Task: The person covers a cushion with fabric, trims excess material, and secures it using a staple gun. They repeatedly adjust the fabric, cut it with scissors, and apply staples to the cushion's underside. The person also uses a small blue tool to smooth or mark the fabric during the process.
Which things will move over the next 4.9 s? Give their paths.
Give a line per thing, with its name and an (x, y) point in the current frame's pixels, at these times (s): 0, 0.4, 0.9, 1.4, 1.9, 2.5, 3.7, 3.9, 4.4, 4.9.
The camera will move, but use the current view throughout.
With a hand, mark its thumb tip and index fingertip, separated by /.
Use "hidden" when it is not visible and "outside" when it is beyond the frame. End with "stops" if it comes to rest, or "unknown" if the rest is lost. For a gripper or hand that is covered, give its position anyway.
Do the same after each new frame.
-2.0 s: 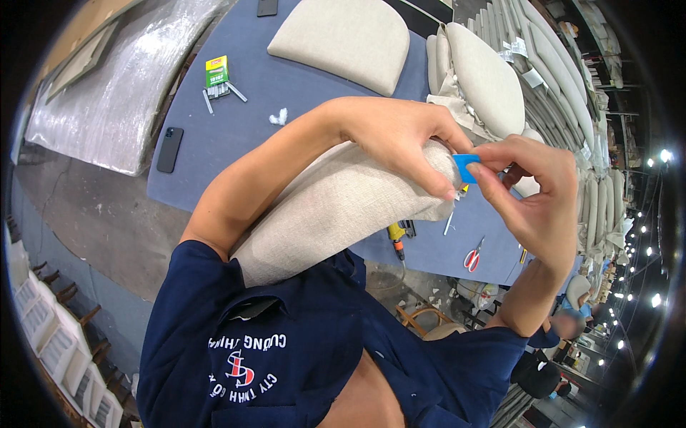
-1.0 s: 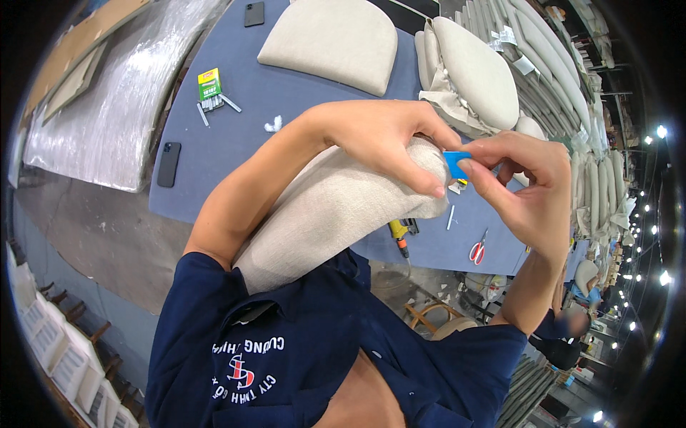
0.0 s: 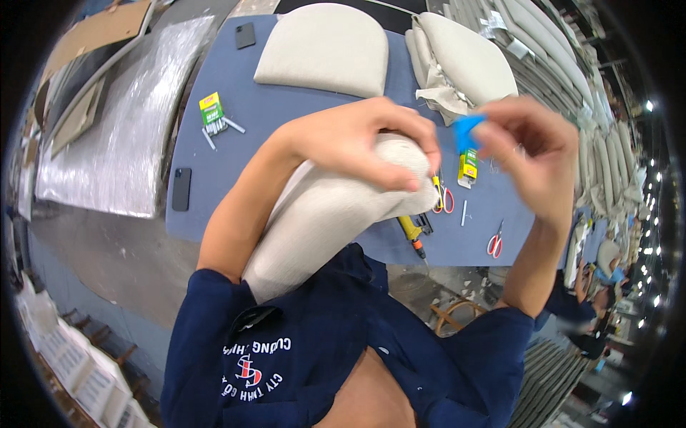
seat cushion with loose beige fabric and black underside: (332, 212) (215, 200) (207, 234) (218, 212) (249, 190) (246, 184) (228, 201) (236, 193) (287, 199) (357, 204)
small flat blue tool: (466, 133) (416, 173) (422, 171) stops
yellow pneumatic staple gun: (414, 227) (414, 227) (414, 227) (414, 227) hidden hidden (404, 210) (404, 215) stops
left hand: (405, 195)/(424, 170) (175, 170)/(186, 119) (184, 179)/(149, 134) (206, 167)/(158, 114) (237, 113)/(226, 121) (251, 118)/(235, 81) (190, 184)/(148, 136) (205, 178)/(170, 129) (221, 234)/(171, 138) (314, 311)/(259, 269)
right hand: (486, 129)/(486, 109) (434, 164)/(438, 159) (230, 177)/(219, 143) (216, 163)/(200, 132) (243, 110)/(256, 63) (285, 111)/(292, 64) (396, 218)/(408, 205) (399, 220)/(412, 204) (391, 222)/(405, 202) (423, 197)/(433, 191)

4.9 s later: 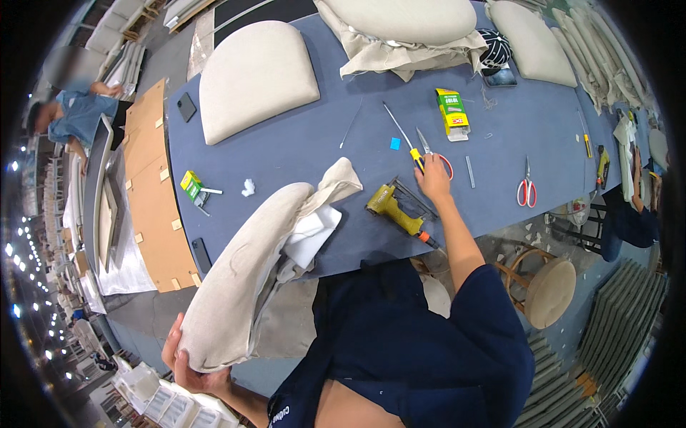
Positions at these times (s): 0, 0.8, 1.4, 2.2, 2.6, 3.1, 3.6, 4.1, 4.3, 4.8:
seat cushion with loose beige fabric and black underside: (259, 265) (246, 286) (248, 307) (197, 263) (211, 264) (254, 242) (279, 247) (291, 253) (278, 256) (319, 258)
long thin metal needle tool: (349, 127) (349, 127) (349, 127) (304, 176) hidden hidden hidden hidden hidden hidden
wad of white stuffing: (248, 188) (248, 188) (248, 181) (250, 158) (145, 297) (197, 287) hidden hidden hidden hidden
left hand: (232, 366)/(177, 352) (254, 374)/(201, 380) (255, 418)/(223, 426) (191, 299)/(175, 287) (198, 258)/(180, 246) (183, 292)/(171, 268) (212, 282)/(197, 258) (224, 238)/(216, 213) (235, 241)/(228, 214) (236, 320)/(229, 297)
right hand: (415, 169)/(423, 158) (343, 146)/(340, 137) (253, 189)/(245, 187) (284, 131)/(285, 147) (212, 238)/(201, 249) (299, 217)/(282, 220) (376, 200)/(370, 201) (293, 244)/(273, 194) (247, 279)/(200, 237) (281, 263)/(258, 213)

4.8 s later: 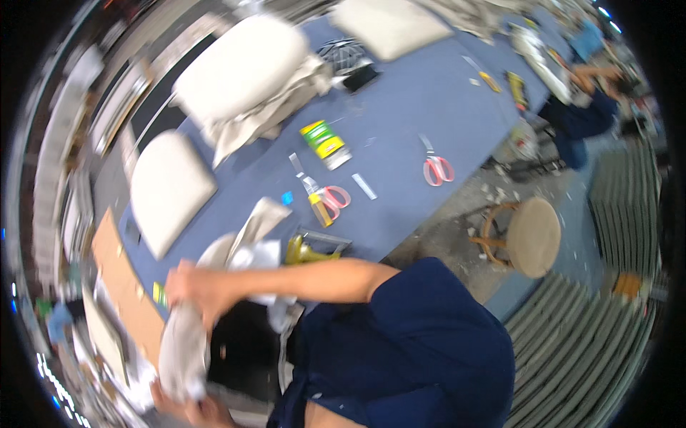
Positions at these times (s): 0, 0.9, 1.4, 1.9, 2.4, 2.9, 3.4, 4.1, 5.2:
seat cushion with loose beige fabric and black underside: (227, 326) (209, 370) (216, 368) (214, 380) (208, 391) (208, 380) (211, 375) (210, 346) (240, 306)
long thin metal needle tool: hidden (160, 320) (173, 337) (187, 352) (201, 365) (202, 372) (215, 336) (205, 346) hidden
wad of white stuffing: hidden (166, 349) (161, 391) (161, 377) (147, 397) (175, 389) (181, 391) (172, 375) hidden
left hand: (183, 380)/(175, 366) (170, 350)/(169, 350) (163, 401)/(156, 402) (171, 372)/(162, 369) (181, 391)/(167, 383) (201, 370)/(186, 372) (197, 369)/(185, 375) (190, 353)/(179, 356) (193, 361)/(177, 359)
right hand: (206, 336)/(174, 309) (170, 331)/(164, 325) (171, 331)/(168, 325) (181, 340)/(178, 336) (192, 357)/(184, 353) (197, 366)/(183, 359) (224, 340)/(214, 336) (264, 361)/(225, 348) (196, 366)/(189, 358)

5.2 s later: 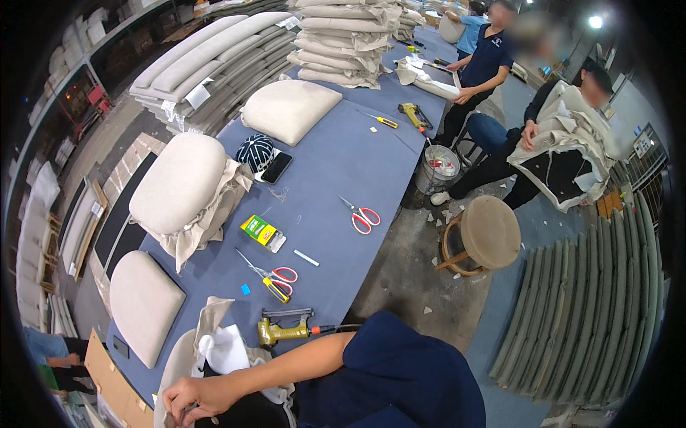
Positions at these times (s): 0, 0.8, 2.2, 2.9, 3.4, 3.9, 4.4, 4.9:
seat cushion with loose beige fabric and black underside: (220, 374) (229, 375) (183, 426) outside outside outside stops
long thin metal needle tool: hidden hidden (175, 379) (186, 403) (194, 418) (198, 424) stops
left hand: outside outside/(205, 426) outside outside outside outside outside outside
right hand: outside/(185, 423) (217, 426)/(211, 421) (185, 411)/(179, 407) outside/(163, 427) (213, 423)/(210, 423) (217, 426)/(217, 424) (210, 426)/outside (204, 425)/outside

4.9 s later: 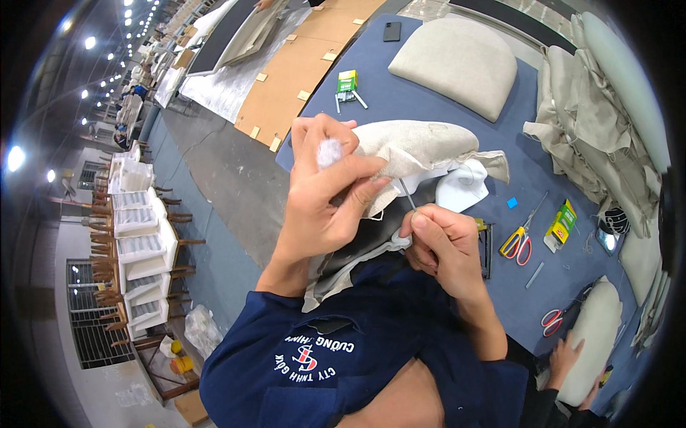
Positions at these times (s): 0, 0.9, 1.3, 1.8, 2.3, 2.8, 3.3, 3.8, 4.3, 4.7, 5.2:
seat cushion with loose beige fabric and black underside: (388, 198) (394, 203) (395, 194) (394, 204) (398, 210) (444, 226) (465, 211) (468, 212) (465, 218) (460, 214) (459, 215)
long thin metal needle tool: (407, 196) (400, 221) (402, 222) (398, 224) hidden hidden hidden hidden hidden hidden hidden
wad of white stuffing: (329, 153) (311, 193) (322, 221) (315, 218) (314, 153) (432, 172) (457, 148) (465, 153) (459, 158) (454, 155) (452, 154)
left hand: (386, 185)/(381, 167) (377, 202)/(373, 188) (366, 212)/(387, 206) (373, 225)/(384, 216) (389, 233)/(387, 162) (429, 282)/(468, 220) (467, 254)/(496, 200) (485, 239)/(502, 198) (477, 245)/(497, 205) (473, 242)/(493, 201) (471, 244)/(493, 201)
right hand: (418, 215)/(402, 235) (405, 237)/(389, 252) (406, 234)/(389, 252) (400, 235)/(386, 251) (414, 241)/(406, 244) (475, 267)/(476, 264) (496, 254)/(498, 244) (499, 242)/(498, 237) (495, 246)/(495, 256) (493, 243)/(493, 256) (492, 243)/(491, 252)

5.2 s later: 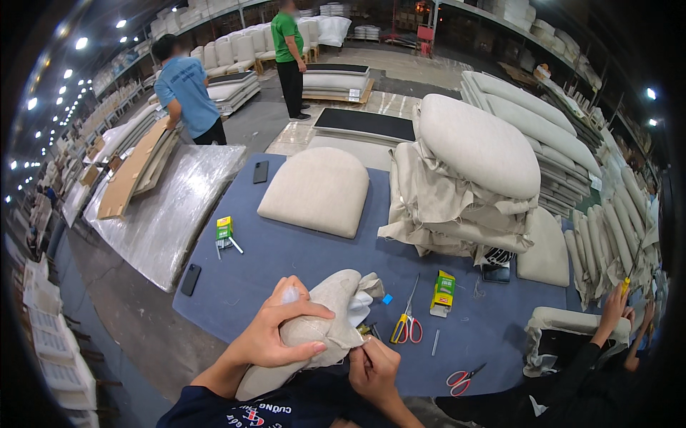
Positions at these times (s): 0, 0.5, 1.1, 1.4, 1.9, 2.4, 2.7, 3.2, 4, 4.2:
seat cushion with loose beige fabric and black underside: (313, 334) (316, 333) (297, 328) (270, 326) (221, 317) (223, 312) (230, 305) stops
long thin metal needle tool: hidden hidden hidden hidden hidden hidden hidden hidden (250, 236) (241, 219)
wad of white stuffing: (289, 295) (291, 296) (261, 297) (238, 285) hidden hidden hidden hidden hidden hidden
left hand: (323, 352)/(329, 318) (324, 352)/(332, 319) (300, 347)/(302, 313) (268, 335)/(274, 303) (216, 294)/(233, 270) (198, 247)/(221, 233) (192, 241)/(215, 228) (193, 243)/(215, 229) (201, 239)/(214, 230) (219, 245)/(214, 232)
right hand: (353, 344)/(355, 350) (354, 343)/(358, 351) (335, 336)/(338, 342) (310, 331)/(314, 336) (263, 301)/(265, 301) (245, 253)/(254, 261) (240, 251)/(250, 260) (250, 260)/(261, 271) (232, 255)/(238, 251) (230, 244)/(234, 243)

